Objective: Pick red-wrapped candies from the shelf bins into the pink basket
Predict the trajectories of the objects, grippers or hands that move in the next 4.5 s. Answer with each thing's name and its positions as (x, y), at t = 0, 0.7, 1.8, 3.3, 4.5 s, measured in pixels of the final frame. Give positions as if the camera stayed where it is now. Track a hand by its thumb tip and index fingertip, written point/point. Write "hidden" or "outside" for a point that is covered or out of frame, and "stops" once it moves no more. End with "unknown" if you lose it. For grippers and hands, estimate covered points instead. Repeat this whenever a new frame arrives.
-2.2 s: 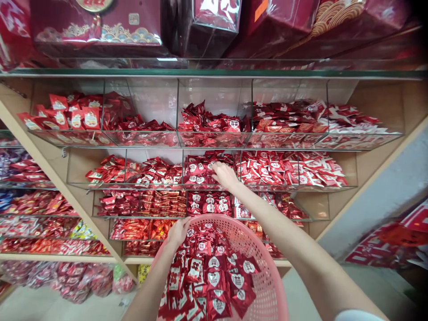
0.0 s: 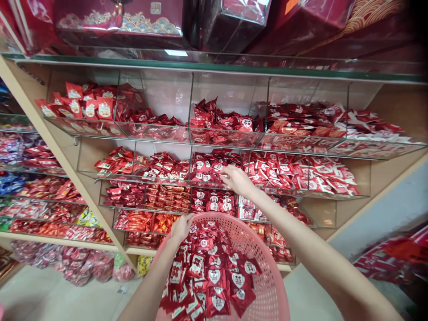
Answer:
red candy packet with white heart: hidden (196, 169) (232, 248) (231, 256) (232, 257)
right hand: (221, 178)/(219, 178) (192, 173)/(196, 174) (245, 248)/(249, 249) (218, 185)/(221, 190) (232, 172)/(231, 175)

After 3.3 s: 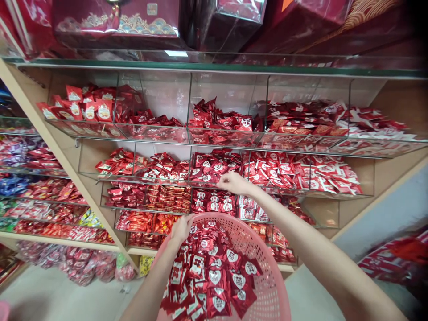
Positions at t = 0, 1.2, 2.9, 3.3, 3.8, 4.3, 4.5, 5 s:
red candy packet with white heart: (218, 178) (225, 179) (243, 252) hidden hidden hidden hidden hidden
red candy packet with white heart: hidden hidden hidden hidden (224, 174) (218, 204) (225, 239) (257, 264)
right hand: (218, 185)/(221, 190) (232, 173)/(231, 176) (250, 235)/(243, 237) (229, 174)/(228, 178) (224, 171)/(224, 175) (228, 198)/(229, 203) (232, 233)/(231, 238) (258, 249)/(257, 254)

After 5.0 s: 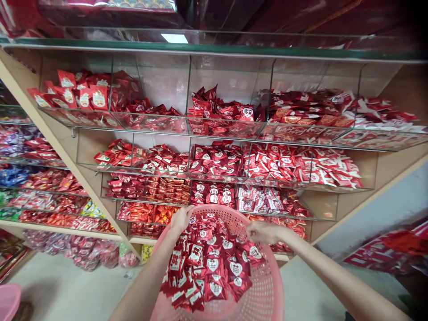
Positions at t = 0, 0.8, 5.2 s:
right hand: (255, 239)/(254, 244) (223, 183)/(222, 186) (205, 167)/(210, 174)

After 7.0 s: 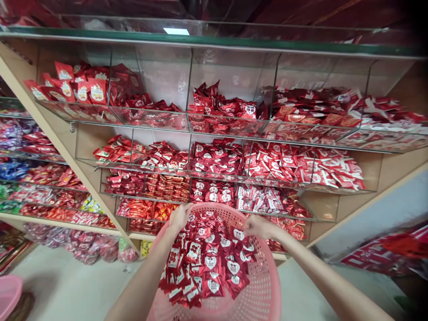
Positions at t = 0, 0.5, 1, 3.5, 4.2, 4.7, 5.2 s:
red candy packet with white heart: (239, 235) (241, 239) (242, 242) stops
right hand: (248, 232)/(255, 232) (249, 239)/(250, 240) (224, 175)/(226, 176) (218, 264)/(225, 271) (215, 276)/(223, 277) (219, 273)/(227, 281) (209, 287)/(213, 292)

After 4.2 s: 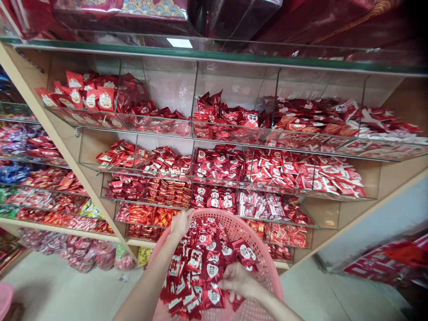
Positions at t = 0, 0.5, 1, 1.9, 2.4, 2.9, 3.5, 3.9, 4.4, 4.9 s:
pink plastic basket: (214, 273) (214, 273) (215, 268) (216, 260) (214, 252) stops
right hand: (218, 285)/(225, 287) (221, 283)/(230, 292) (212, 298)/(216, 302) (222, 166)/(219, 164) (214, 155)/(216, 146) (213, 155)/(213, 149) (211, 167)/(211, 163) (220, 149)/(223, 148) (217, 155)/(220, 151) (217, 162)/(216, 157)

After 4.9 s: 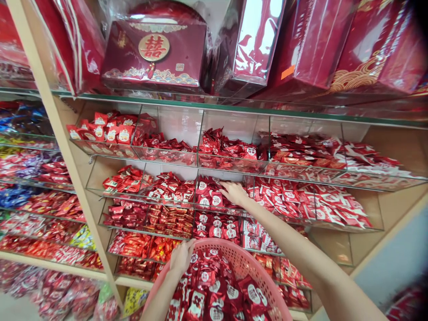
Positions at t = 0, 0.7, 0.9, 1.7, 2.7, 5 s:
pink plastic basket: (218, 295) (219, 301) (220, 310) hidden hidden outside
red candy packet with white heart: hidden (216, 198) (216, 199) (226, 302) outside hidden
right hand: (221, 188)/(220, 183) (217, 192)/(215, 191) (219, 193)/(219, 195) (237, 302)/(239, 302) outside unknown

